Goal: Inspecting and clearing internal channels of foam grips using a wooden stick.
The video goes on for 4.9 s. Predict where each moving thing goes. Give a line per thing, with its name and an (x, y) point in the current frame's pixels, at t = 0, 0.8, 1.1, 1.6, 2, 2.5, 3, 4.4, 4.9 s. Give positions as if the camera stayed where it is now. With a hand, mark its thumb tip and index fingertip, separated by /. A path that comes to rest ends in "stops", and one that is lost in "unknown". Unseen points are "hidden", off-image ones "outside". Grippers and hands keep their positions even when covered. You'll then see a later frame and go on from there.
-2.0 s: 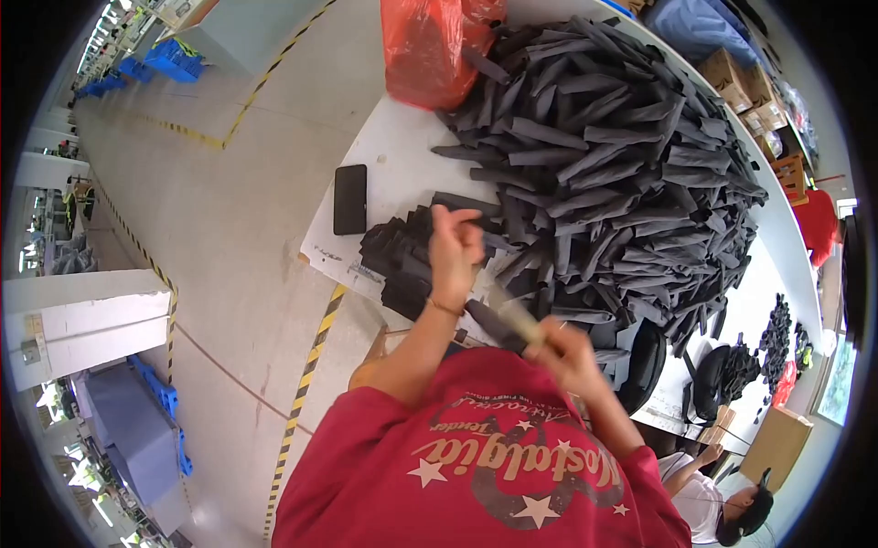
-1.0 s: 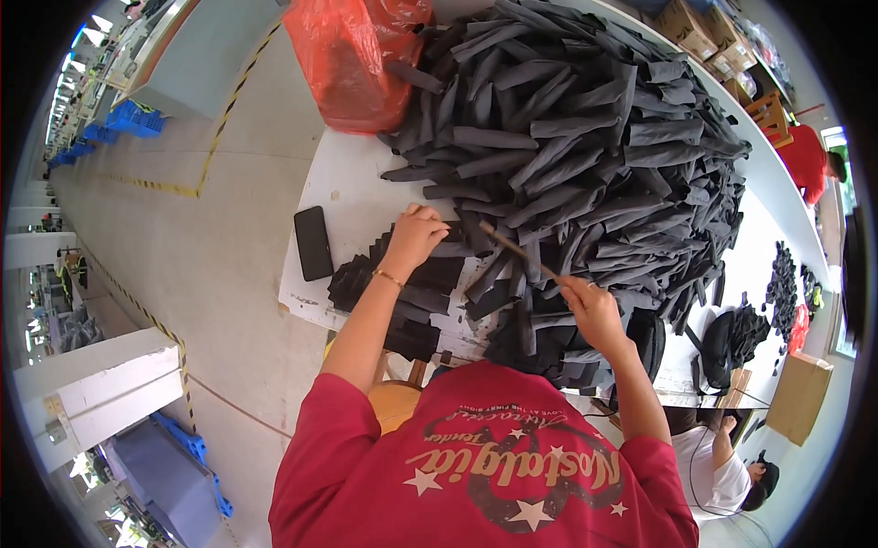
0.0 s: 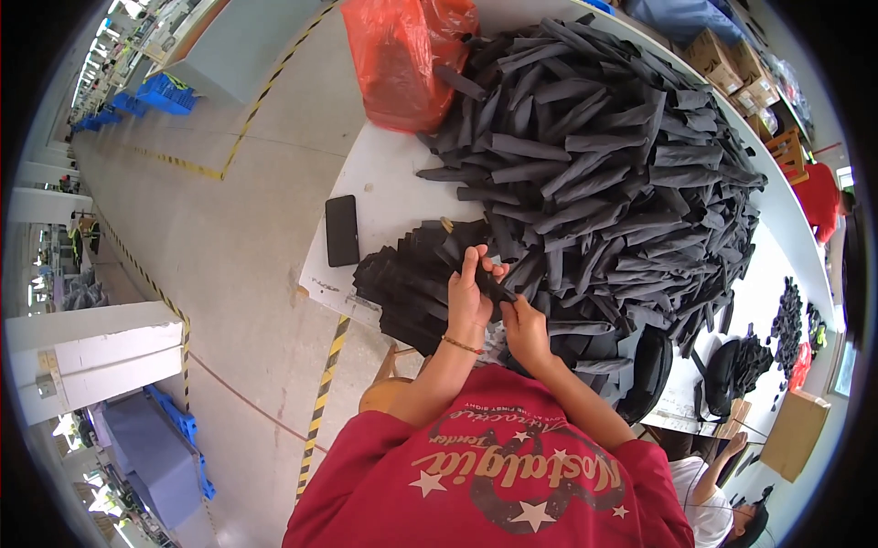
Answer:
wooden stick: (483, 270) (516, 264) (511, 249) (710, 190) (625, 203) (543, 218) (520, 268) (474, 269) (487, 275)
dark grey foam grip: (484, 278) (503, 287) (525, 274) (591, 268) hidden hidden hidden hidden hidden
dark grey foam grip: hidden hidden hidden hidden hidden hidden (467, 252) (477, 276) (489, 279)
left hand: (469, 247)/(485, 250) (459, 234)/(473, 246) (506, 243)/(512, 235) (561, 307)/(554, 328) (467, 271)/(465, 274) (480, 272)/(477, 259) (476, 265)/(476, 256) (456, 248)/(468, 244) (471, 244)/(477, 248)
right hand: (503, 307)/(508, 311) (519, 305)/(528, 292) (532, 291)/(532, 285) (640, 211)/(634, 216) (760, 136)/(750, 144) (567, 272)/(571, 264) (552, 303)/(556, 294) (504, 305)/(506, 299) (509, 320)/(511, 321)

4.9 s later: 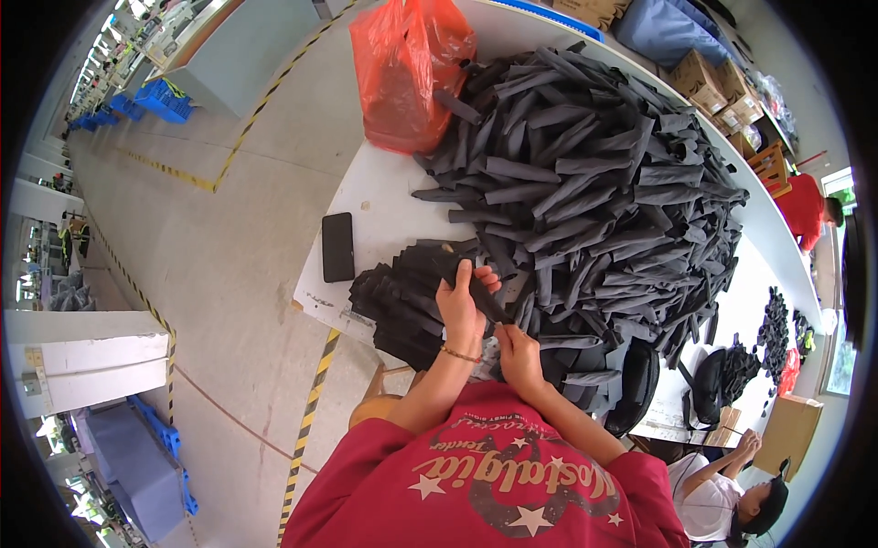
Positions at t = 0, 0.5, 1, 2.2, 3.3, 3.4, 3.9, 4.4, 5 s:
wooden stick: (479, 290) (517, 389) (588, 304) (701, 238) (511, 291) (507, 291) (468, 288) (500, 337) (487, 287)
dark grey foam grip: (481, 295) (450, 301) (517, 319) (605, 312) hidden hidden hidden hidden hidden
dark grey foam grip: hidden hidden hidden hidden (455, 274) (459, 275) (472, 295) (359, 225) (432, 242)
left hand: (464, 260)/(470, 265) (412, 239)/(425, 244) (494, 298)/(497, 297) (579, 339)/(568, 354) (458, 268)/(456, 265) (467, 271)/(465, 267) (465, 273)/(475, 267) (361, 205)/(375, 204) (425, 221)/(437, 222)
right hand: (500, 334)/(502, 335) (555, 415)/(559, 417) (586, 344)/(593, 346) (647, 275)/(647, 282) (554, 319)/(552, 308) (546, 315)/(545, 305) (492, 322)/(494, 320) (528, 371)/(529, 370) (513, 319)/(518, 317)

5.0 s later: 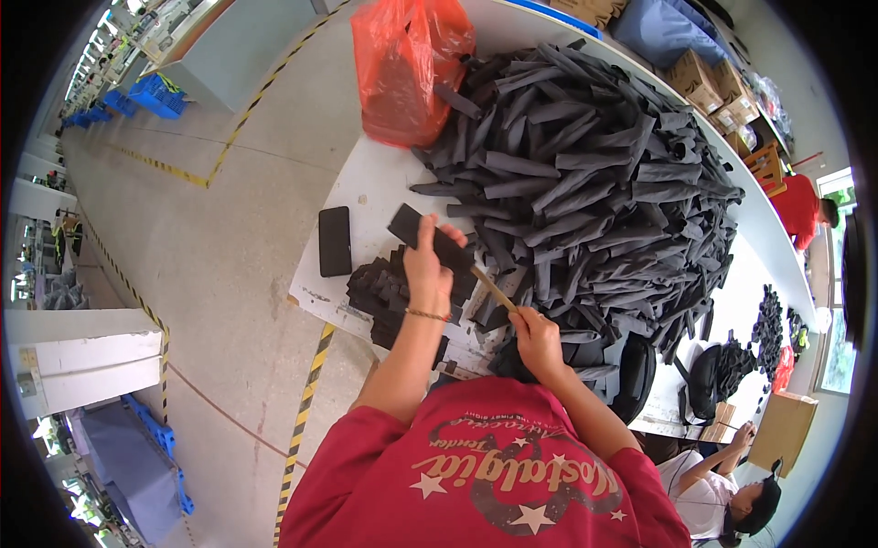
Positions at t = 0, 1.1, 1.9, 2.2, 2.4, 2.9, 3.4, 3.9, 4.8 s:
wooden stick: (487, 284) (515, 271) (682, 181) (674, 192) (564, 245) (508, 288) (467, 287) (478, 313) (507, 253)
dark grey foam grip: (432, 238) (498, 288) (581, 231) hidden hidden hidden hidden hidden hidden
dark grey foam grip: hidden hidden hidden hidden (450, 261) (474, 273) (471, 293) (463, 289) (516, 305)
left hand: (425, 217)/(437, 217) (456, 237)/(466, 242) (514, 317)/(510, 335) (459, 269)/(458, 260) (455, 268)/(451, 263) (480, 281)/(478, 273) (461, 270)/(472, 270) (451, 258)/(460, 262) (528, 305)/(521, 318)
right hand: (514, 316)/(518, 314) (514, 303)/(520, 299) (634, 212)/(626, 222) (664, 237)/(674, 237) (600, 287)/(600, 277) (535, 302)/(534, 292) (494, 319)/(496, 311) (499, 341)/(501, 343) (528, 285)/(535, 290)

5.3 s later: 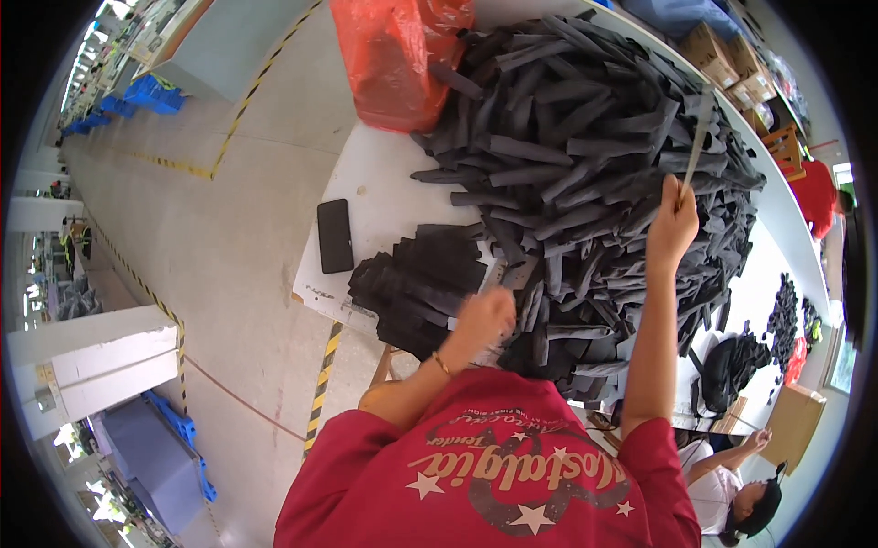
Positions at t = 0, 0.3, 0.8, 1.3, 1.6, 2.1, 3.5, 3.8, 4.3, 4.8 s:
wooden stick: (696, 147) (631, 166) (548, 254) (554, 257) (553, 258) (547, 271) (546, 289) (545, 295) (478, 275) (492, 285)
dark grey foam grip: hidden hidden (476, 227) (468, 255) (457, 271) (474, 274) (479, 275) (482, 275) (483, 288) (493, 291)
left hand: (506, 299)/(503, 308) (471, 227)/(463, 219) (481, 221)/(480, 214) (464, 230)/(470, 237) (454, 233)/(466, 234) (482, 263)/(481, 245) (478, 273)/(478, 267) (485, 274)/(485, 268) (471, 268)/(481, 258) (474, 258)/(486, 258)
right hand: (672, 181)/(669, 187) (651, 231)/(660, 222) (594, 285)/(597, 275) (596, 293)/(599, 285) (595, 294)/(598, 287) (591, 303)/(593, 294) (598, 314)/(597, 305) (590, 317)/(590, 309) (520, 317)/(514, 301) (515, 333)/(517, 324)

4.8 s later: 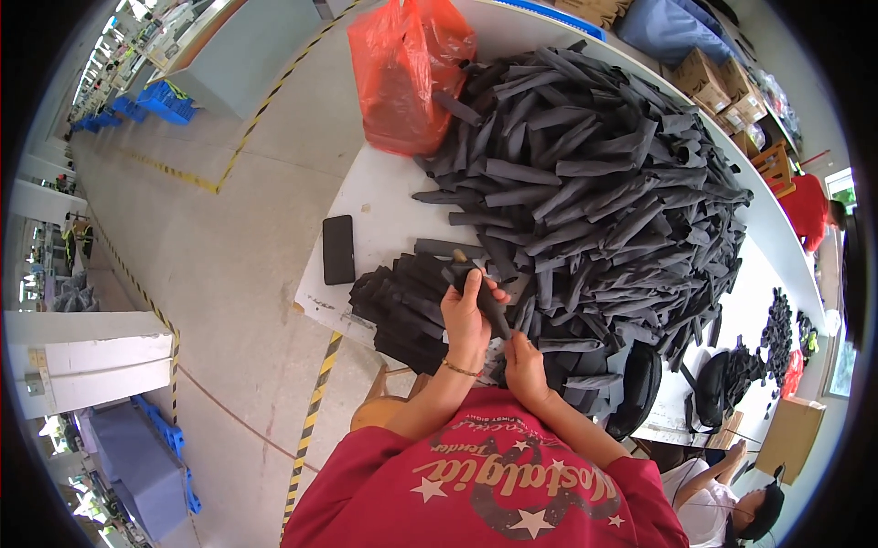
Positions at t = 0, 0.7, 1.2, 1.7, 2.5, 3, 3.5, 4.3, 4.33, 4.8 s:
wooden stick: (486, 297) (512, 288) (562, 230) (648, 47) (527, 307) (508, 300) (472, 298) (503, 335) (499, 339) (505, 316)
dark grey foam grip: (487, 301) (502, 302) (532, 296) (607, 98) hidden hidden hidden hidden hidden hidden
dark grey foam grip: hidden hidden hidden hidden (457, 284) (500, 299) (476, 304) (482, 301) (467, 293) (474, 300)
left hand: (469, 268)/(481, 269) (464, 253)/(474, 260) (536, 308)/(534, 317) (472, 320)/(471, 318) (459, 287)/(457, 282) (500, 295)/(498, 275) (464, 275)/(477, 273) (473, 277)/(489, 284) (465, 274)/(480, 283) (433, 262)/(445, 266)
right hand: (508, 343)/(509, 334) (520, 329)/(530, 317) (550, 274)/(550, 272) (618, 84)/(627, 95) (565, 330)/(565, 322) (524, 317)/(524, 308) (496, 331)/(501, 332) (523, 370)/(529, 372) (521, 374)/(527, 376) (521, 363)/(538, 340)

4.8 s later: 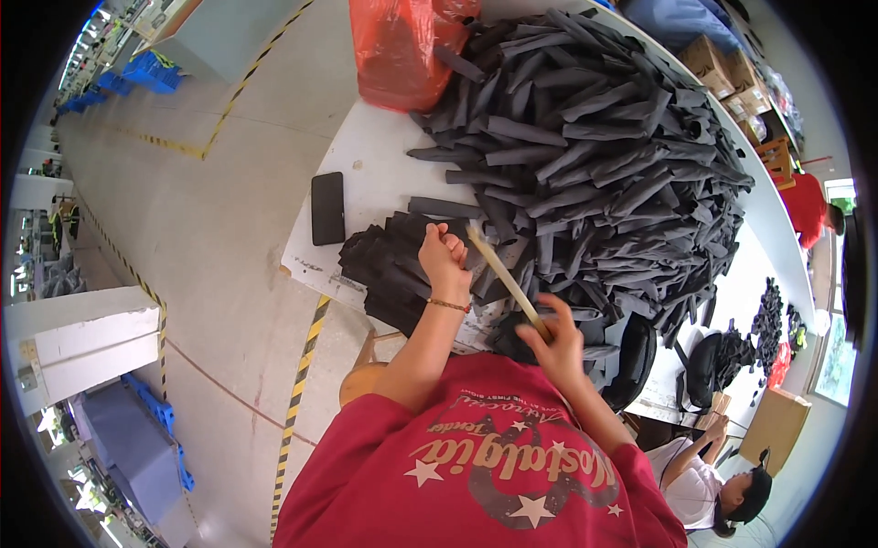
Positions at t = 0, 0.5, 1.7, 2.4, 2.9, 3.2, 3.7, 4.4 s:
wooden stick: (508, 281) (542, 186) (533, 93) (529, 267) (514, 274) (501, 269) (469, 254) (517, 294)
dark grey foam grip: (473, 263) (518, 244) (523, 176) hidden hidden hidden hidden hidden
dark grey foam grip: hidden hidden hidden (457, 249) (455, 245) (491, 268) (471, 261) (465, 247)
left hand: (431, 221)/(444, 225) (515, 255)/(517, 263) (411, 177)/(422, 183) (460, 251)/(459, 250) (456, 245)/(457, 238) (493, 268)/(495, 258) (450, 224)/(460, 225) (427, 207)/(445, 219)
right hand: (523, 331)/(540, 307) (525, 240)/(529, 244) (541, 165)/(546, 165) (563, 293)/(563, 285) (553, 298)/(553, 291) (520, 283)/(518, 274) (494, 293)/(494, 289) (539, 333)/(547, 326)

